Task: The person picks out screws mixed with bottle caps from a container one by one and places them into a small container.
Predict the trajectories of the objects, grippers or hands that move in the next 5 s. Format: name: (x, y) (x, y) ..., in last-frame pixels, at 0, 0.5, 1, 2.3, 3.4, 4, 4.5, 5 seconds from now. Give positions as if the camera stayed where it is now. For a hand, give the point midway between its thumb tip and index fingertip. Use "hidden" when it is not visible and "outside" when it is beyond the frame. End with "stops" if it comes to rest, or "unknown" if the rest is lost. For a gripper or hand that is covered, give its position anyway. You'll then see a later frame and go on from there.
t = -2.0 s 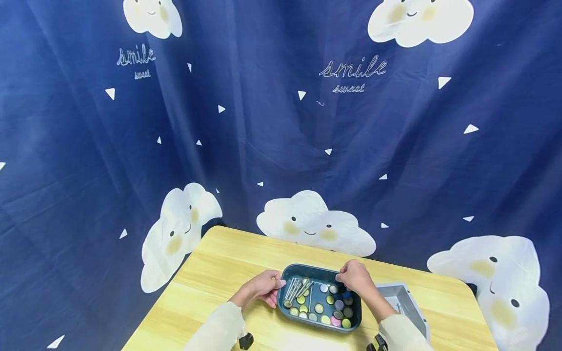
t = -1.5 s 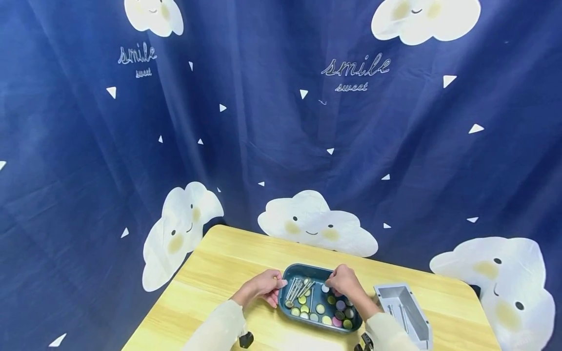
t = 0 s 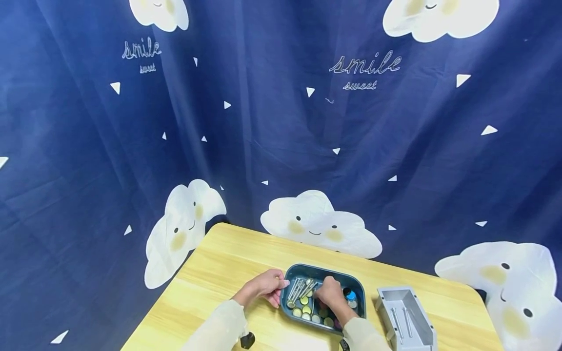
long silver screw: (313, 302) (317, 303) (323, 302) (347, 297) (383, 306) (401, 313) (404, 320) (403, 323)
right hand: (316, 300) (317, 300) (323, 299) (347, 297) (382, 306) (400, 311) (404, 317) (406, 317)

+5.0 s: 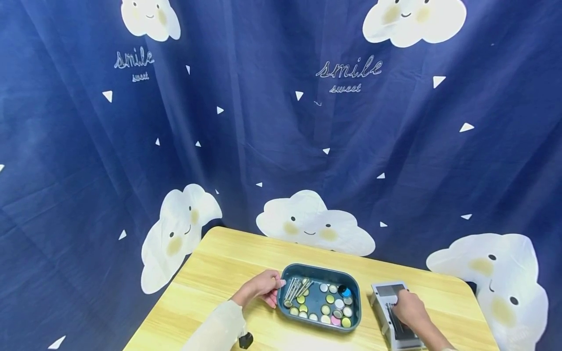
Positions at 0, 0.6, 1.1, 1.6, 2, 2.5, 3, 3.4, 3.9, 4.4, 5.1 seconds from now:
right hand: (399, 311) (399, 313) (399, 313) (398, 312) (396, 311) (392, 302) (372, 281) (348, 280) (331, 279) (321, 284) (312, 286)

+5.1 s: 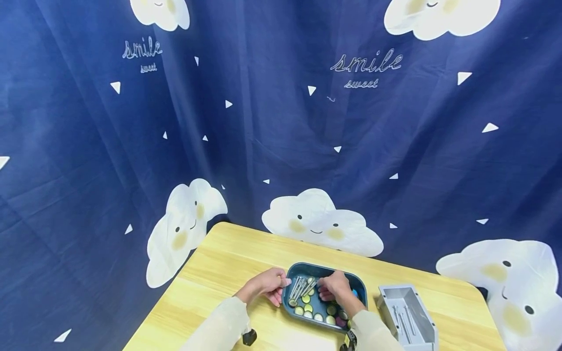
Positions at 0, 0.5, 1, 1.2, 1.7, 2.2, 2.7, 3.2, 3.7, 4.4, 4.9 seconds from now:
long silver screw: (311, 287) (311, 287) (311, 287) (311, 287) (311, 289) (313, 290) (317, 291) (322, 291) (327, 292) (346, 298) (365, 300)
right hand: (318, 287) (314, 288) (313, 289) (313, 289) (314, 289) (313, 288) (314, 288) (319, 291) (325, 293) (344, 297) (362, 300)

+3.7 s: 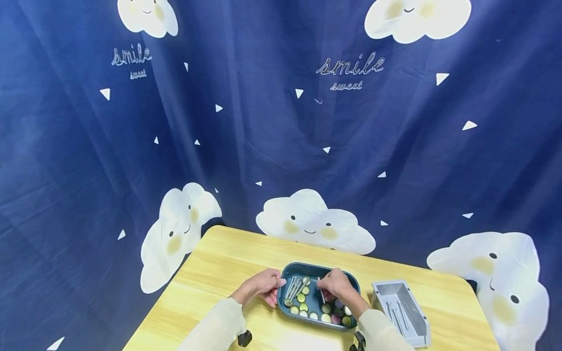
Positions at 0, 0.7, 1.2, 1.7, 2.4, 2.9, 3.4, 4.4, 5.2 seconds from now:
long silver screw: (321, 291) (339, 295) (357, 297) (379, 299) (397, 308) (399, 312) hidden hidden hidden
right hand: (319, 292) (337, 295) (355, 297) (377, 300) (397, 306) (398, 311) (401, 314) (401, 314) (399, 308)

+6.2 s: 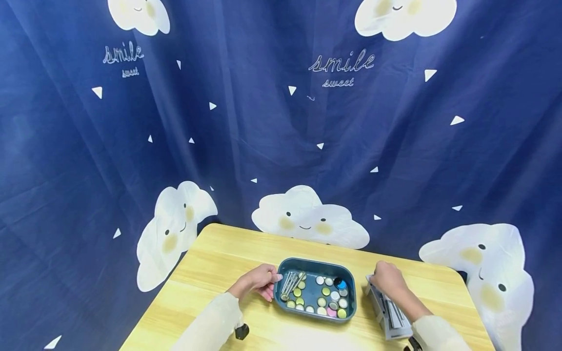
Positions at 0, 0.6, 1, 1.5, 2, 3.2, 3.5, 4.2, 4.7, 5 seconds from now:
right hand: (377, 282) (354, 272) (338, 276) (322, 281) (312, 280) (300, 284) stops

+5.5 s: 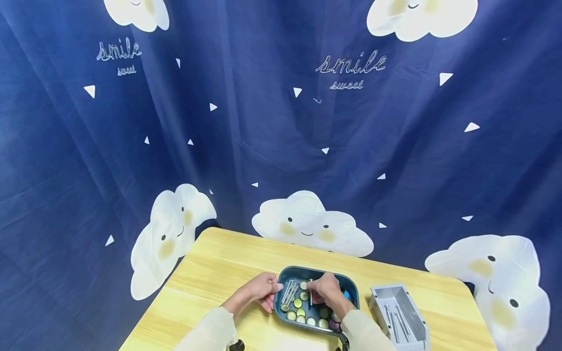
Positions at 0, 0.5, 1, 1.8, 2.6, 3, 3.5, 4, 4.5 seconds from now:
long silver screw: (311, 292) (322, 289) (335, 286) (371, 292) (396, 311) (395, 318) hidden hidden hidden
right hand: (309, 292) (320, 290) (333, 286) (371, 293) (394, 311) stops

